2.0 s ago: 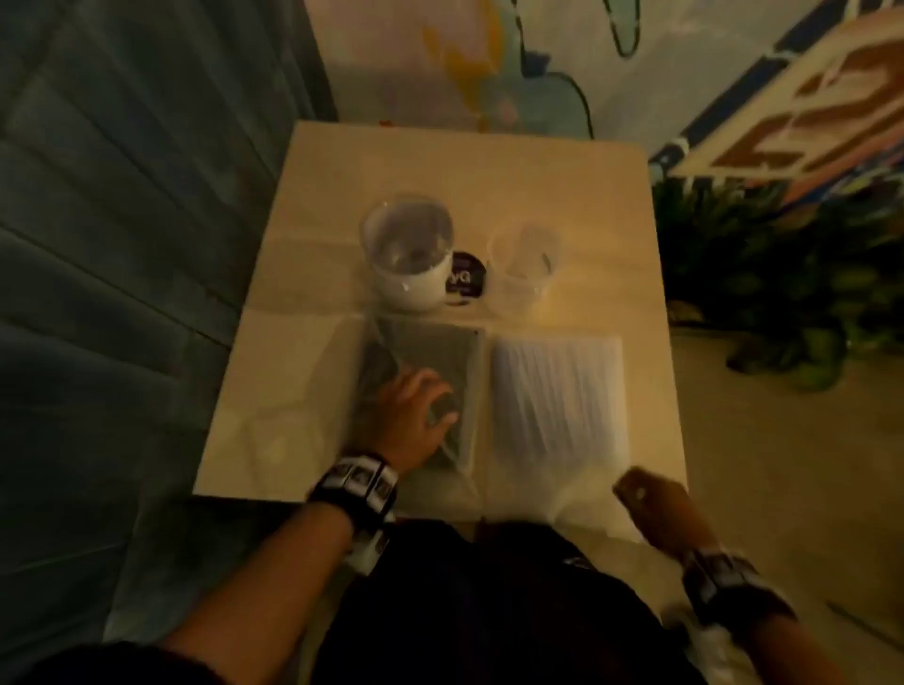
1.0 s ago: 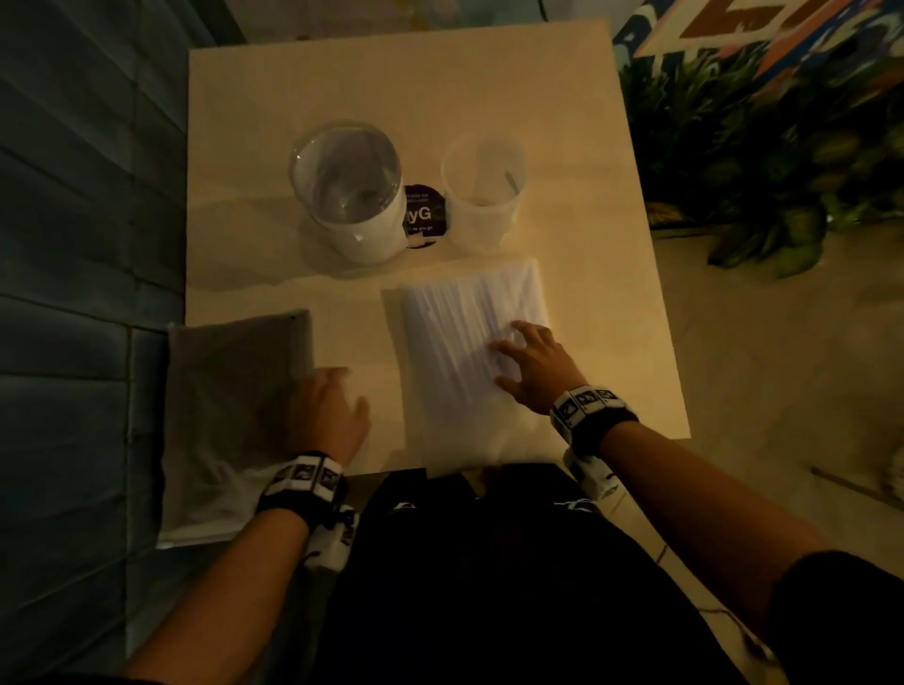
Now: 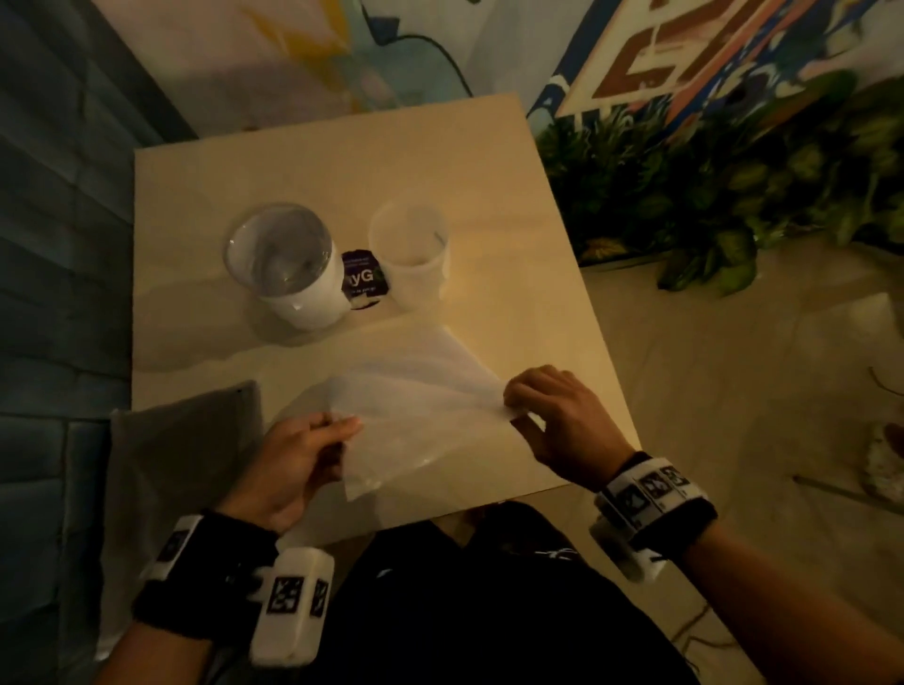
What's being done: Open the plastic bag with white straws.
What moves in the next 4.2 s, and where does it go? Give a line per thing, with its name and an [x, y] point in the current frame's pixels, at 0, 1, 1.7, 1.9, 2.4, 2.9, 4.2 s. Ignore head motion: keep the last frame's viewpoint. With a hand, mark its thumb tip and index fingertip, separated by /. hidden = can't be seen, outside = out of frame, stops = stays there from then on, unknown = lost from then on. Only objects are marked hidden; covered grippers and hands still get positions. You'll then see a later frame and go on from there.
plastic bag of white straws: [417, 403] [430, 387] [428, 370] [435, 373] [425, 375] [410, 378] [393, 393]
left hand: [363, 421]/[372, 426] [426, 332]/[425, 324] [374, 344]/[371, 351] [308, 386]/[305, 389] [447, 394]/[417, 383] [392, 333]/[403, 355] [375, 382]/[364, 374]
right hand: [509, 413]/[508, 411] [460, 331]/[457, 331] [508, 309]/[517, 327] [530, 280]/[532, 293] [480, 274]/[473, 274] [395, 350]/[409, 335] [498, 390]/[508, 393]

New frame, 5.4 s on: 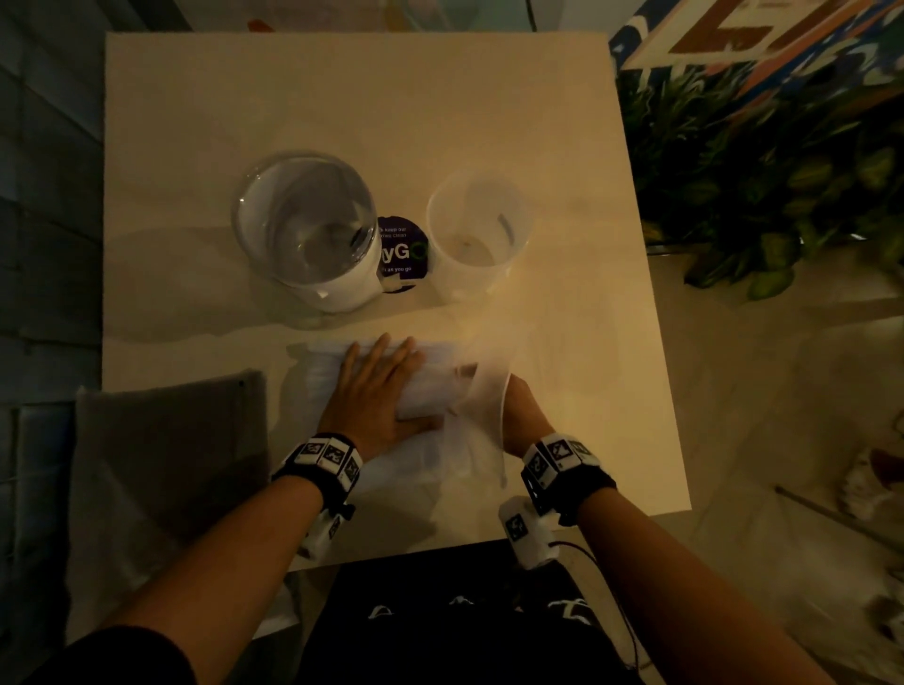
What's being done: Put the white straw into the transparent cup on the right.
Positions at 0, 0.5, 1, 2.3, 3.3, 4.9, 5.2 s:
plastic bag of white straws: [417, 417] [447, 414] [453, 408] [453, 422] [446, 429] hidden [453, 424]
bunch of white straws: hidden hidden hidden [498, 381] [613, 347] hidden [499, 221]
left hand: [437, 419]/[421, 352] [441, 418]/[417, 349] [456, 417]/[420, 351] [447, 435]/[434, 367] [448, 434]/[434, 364] unknown

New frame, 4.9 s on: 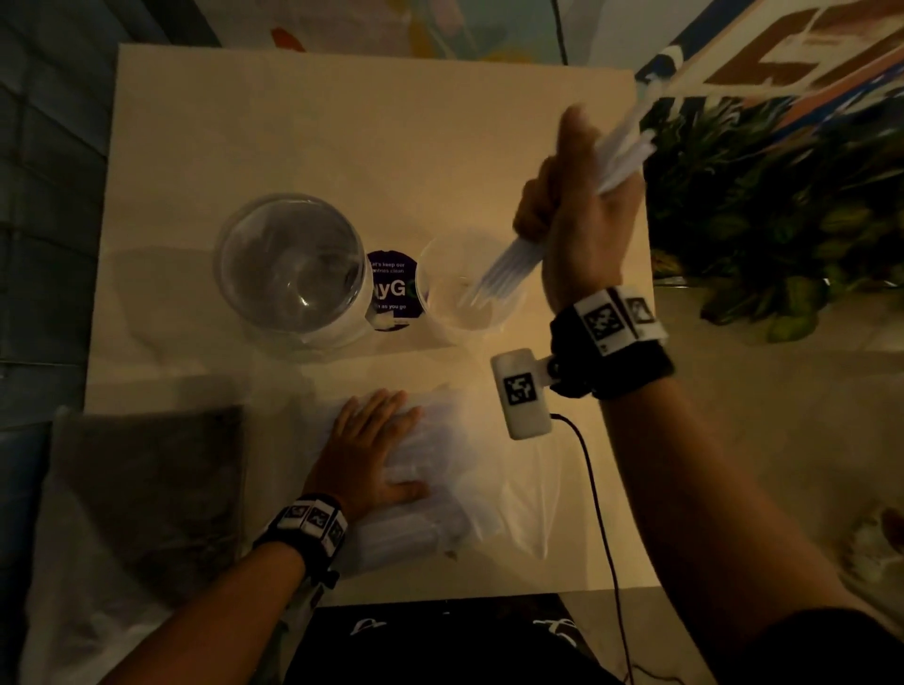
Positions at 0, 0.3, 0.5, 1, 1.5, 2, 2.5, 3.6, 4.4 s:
plastic bag of white straws: hidden [432, 477] [432, 475] [422, 477] [420, 490] [434, 494] [430, 503] [430, 500] [433, 493]
small translucent plastic cup: [466, 284] [466, 284] [466, 284] [466, 285] [475, 339] [477, 349] stops
bunch of white straws: hidden [494, 279] [488, 328] stops
bunch of white straws: hidden hidden hidden hidden hidden hidden hidden [484, 445] [559, 448]

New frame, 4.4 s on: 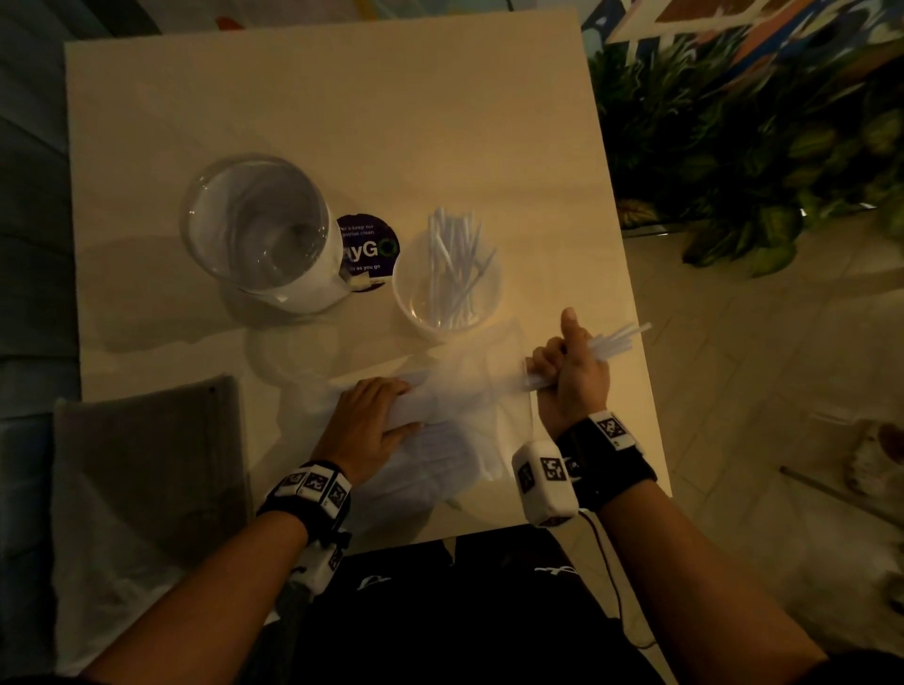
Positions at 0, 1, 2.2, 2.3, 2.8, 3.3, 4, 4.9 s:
bunch of white straws: [537, 370] [639, 286] [459, 263] [459, 263] hidden hidden hidden hidden
single white straw: hidden [442, 378] [388, 483] [379, 469] [410, 236] hidden hidden hidden
left hand: [418, 421]/[412, 392] [405, 328]/[446, 356] [399, 438]/[377, 459] [388, 421]/[373, 443] [419, 218]/[419, 218] [434, 264]/[416, 216] [363, 278]/[360, 250] [407, 477]/[377, 388]
right hand: [563, 315]/[570, 344] [643, 197]/[607, 270] [478, 190]/[485, 206] [533, 184]/[527, 201] [453, 299]/[491, 242] [438, 266]/[446, 225] [554, 253]/[557, 247] [497, 382]/[492, 378]

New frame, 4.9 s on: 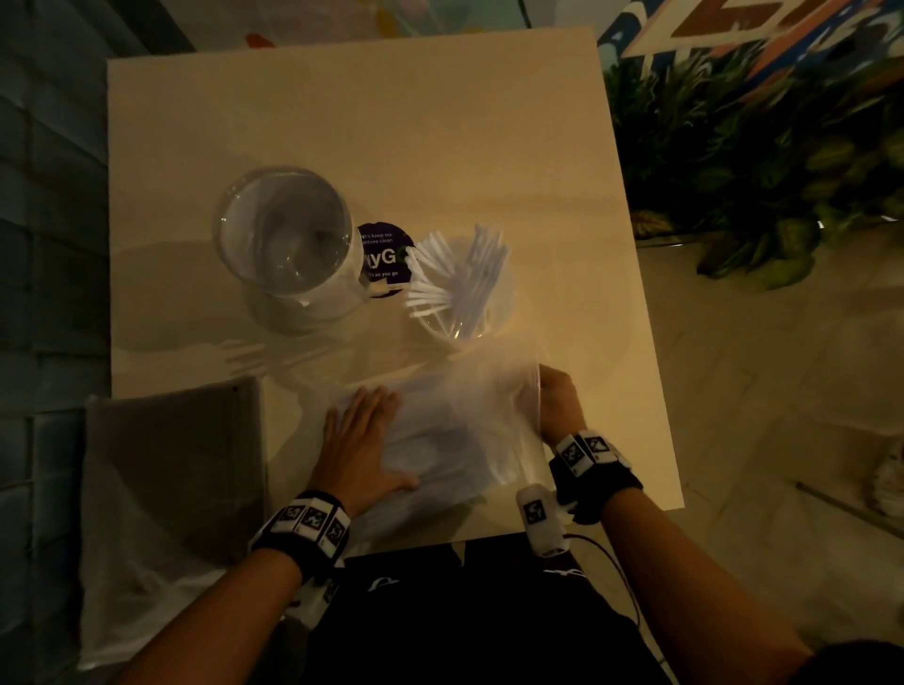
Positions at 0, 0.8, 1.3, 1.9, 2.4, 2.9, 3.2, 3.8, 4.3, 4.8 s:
plastic bag of white straws: [431, 445] [433, 447] [431, 444] [430, 433] [407, 423] stops
bunch of white straws: hidden [490, 385] [493, 380] [530, 368] [546, 359] [544, 356] [540, 361] [539, 376] [509, 269] [299, 251]
left hand: [420, 480]/[393, 391] [417, 475]/[394, 391] [418, 479]/[392, 394] [414, 475]/[391, 394] [552, 404]/[530, 323] [546, 377]/[541, 367] [542, 372]/[525, 375] [559, 376]/[541, 383] [556, 300]/[556, 329] [351, 225]/[375, 296]
right hand: [510, 388]/[506, 384] [476, 378]/[476, 361] [491, 374]/[483, 363] [523, 349]/[522, 362] [536, 344]/[537, 349] [542, 352]/[544, 326] [569, 349]/[564, 315] [674, 285]/[621, 274] [700, 311]/[644, 295] [517, 313]/[503, 340]

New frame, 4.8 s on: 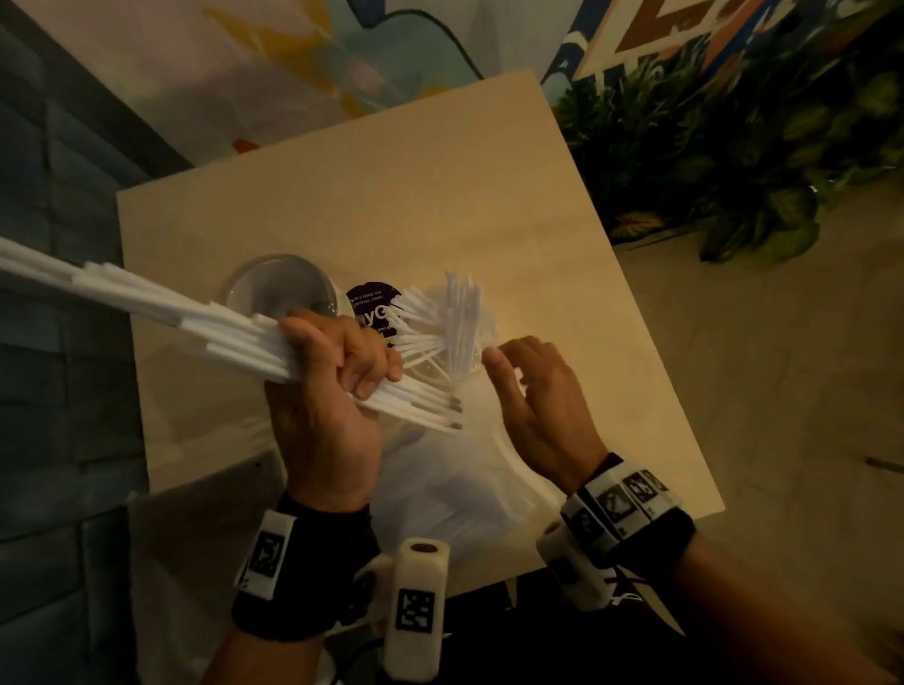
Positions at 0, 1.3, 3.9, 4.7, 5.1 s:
bunch of white straws: [261, 346] [361, 393] hidden hidden hidden
left hand: [302, 314]/[340, 369] [405, 350]/[397, 391] [436, 513]/[407, 435] stops
right hand: [492, 351]/[488, 377] [445, 354]/[404, 398] [483, 450]/[496, 430] [492, 428]/[492, 418] [497, 417]/[490, 418]

